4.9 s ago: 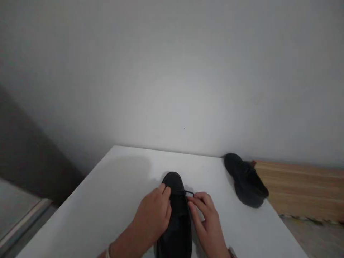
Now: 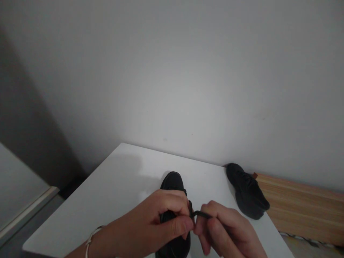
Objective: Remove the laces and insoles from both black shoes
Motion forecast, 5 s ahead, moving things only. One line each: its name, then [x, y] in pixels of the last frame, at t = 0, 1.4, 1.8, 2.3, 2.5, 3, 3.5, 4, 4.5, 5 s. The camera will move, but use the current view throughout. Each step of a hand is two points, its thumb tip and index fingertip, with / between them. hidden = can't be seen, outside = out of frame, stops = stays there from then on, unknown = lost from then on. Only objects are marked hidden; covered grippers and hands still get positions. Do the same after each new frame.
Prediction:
black shoelace: [191, 210] [175, 193] [176, 192] stops
left hand: [194, 220]/[186, 241] [137, 171]/[138, 166] [159, 190]/[161, 189] [160, 192]/[161, 196] [161, 191]/[162, 195] [163, 191]/[163, 195] [162, 191]/[162, 195] [162, 192]/[162, 196] [163, 193]/[164, 196] [165, 198]/[168, 201]
right hand: [216, 210]/[198, 234] [214, 189]/[210, 190] [200, 198]/[200, 200] [200, 200]/[200, 202] [200, 200]/[200, 202] [199, 199]/[199, 203] [197, 201]/[197, 205] [197, 203]/[197, 206] [193, 199]/[193, 203] [192, 199]/[192, 203]

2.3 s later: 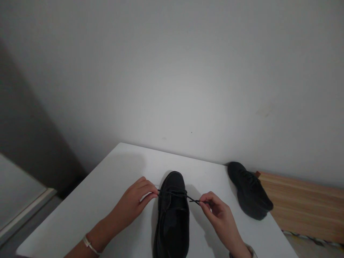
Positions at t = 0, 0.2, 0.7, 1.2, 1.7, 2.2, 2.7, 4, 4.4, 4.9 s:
black lace-up shoe: [173, 215] [173, 215] [173, 215] [173, 215] [173, 215] [173, 215] [173, 215] [174, 220] [175, 221] [172, 225]
black shoelace: [175, 193] [175, 194] [176, 194] [175, 193] [175, 194] [175, 195] [176, 195] [178, 199] [179, 200] [176, 202]
left hand: [157, 194]/[159, 198] [158, 193]/[160, 197] [161, 193]/[161, 197] [160, 192]/[160, 196] [159, 194]/[159, 197] [161, 195]/[162, 198] [163, 199]/[166, 202] [167, 204]/[174, 200] [168, 202]/[174, 200] [160, 170]/[162, 174]
right hand: [199, 201]/[200, 203] [199, 201]/[199, 204] [198, 201]/[198, 204] [197, 203]/[197, 206] [197, 204]/[197, 208] [192, 201]/[193, 204] [191, 200]/[191, 205] [191, 202]/[182, 201] [189, 201]/[181, 202] [208, 185]/[203, 187]

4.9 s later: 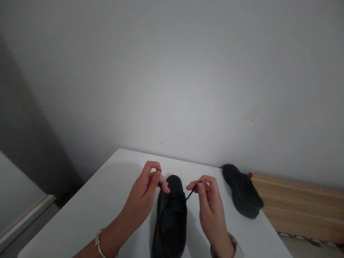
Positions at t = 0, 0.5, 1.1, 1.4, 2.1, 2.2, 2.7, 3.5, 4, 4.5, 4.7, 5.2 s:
black lace-up shoe: [171, 217] [171, 217] [171, 217] [171, 217] [171, 217] [171, 217] [171, 217] [171, 217] [173, 222] stops
black shoelace: [175, 197] [178, 201] [183, 197] [182, 201] [174, 205] [174, 205] [175, 206] [175, 207] [176, 207] [180, 206] [181, 208] [175, 208]
left hand: [161, 169]/[162, 173] [178, 173]/[178, 179] [186, 207]/[184, 209] [180, 198]/[182, 205] [155, 192]/[160, 197] [157, 198]/[160, 200] [154, 207]/[159, 213] [162, 213]/[169, 218] [162, 223]/[171, 224] [171, 208]/[176, 216] [174, 207]/[177, 212] [173, 210]/[176, 207]
right hand: [202, 182]/[199, 184] [194, 187]/[190, 193] [183, 195]/[180, 199] [195, 191]/[189, 191] [206, 201]/[201, 201] [202, 206]/[199, 207] [194, 215]/[193, 219] [189, 217]/[184, 218] [187, 228]/[176, 220] [193, 212]/[187, 215] [191, 205]/[187, 211] [171, 212]/[169, 217]

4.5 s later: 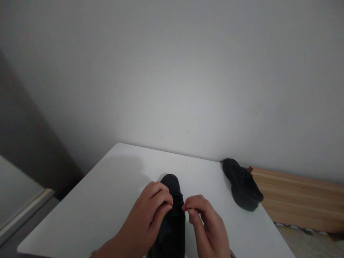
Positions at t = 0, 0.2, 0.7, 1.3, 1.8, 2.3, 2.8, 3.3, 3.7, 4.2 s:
left hand: [167, 204]/[173, 211] [171, 203]/[174, 208] [169, 205]/[173, 202] [171, 209]/[177, 206] [172, 213]/[164, 229] [176, 214]/[178, 216] [174, 219]/[176, 227] [173, 225]/[180, 225] [168, 215]/[170, 220] [172, 207]/[174, 214]
right hand: [190, 208]/[184, 211] [188, 201]/[184, 207] [167, 207]/[165, 212] [178, 211]/[174, 193] [158, 211]/[147, 210] [184, 218]/[180, 219] [187, 218]/[179, 219] [180, 211]/[174, 216] [184, 214]/[180, 217] [186, 214]/[182, 218]

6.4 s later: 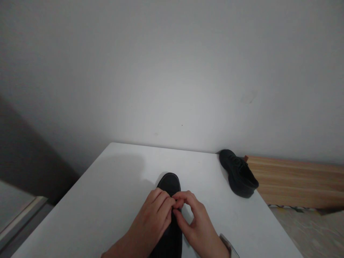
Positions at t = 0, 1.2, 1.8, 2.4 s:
black lace-up shoe: [170, 218] [170, 218] [170, 218] [181, 209]
black shoelace: [174, 206] [170, 202] [170, 203] [183, 195]
left hand: [169, 205]/[176, 211] [166, 207]/[170, 214] [153, 213]/[154, 198] [177, 235]/[170, 193]
right hand: [178, 210]/[173, 201] [179, 207]/[175, 208] [186, 206]/[184, 198] [183, 244]/[194, 206]

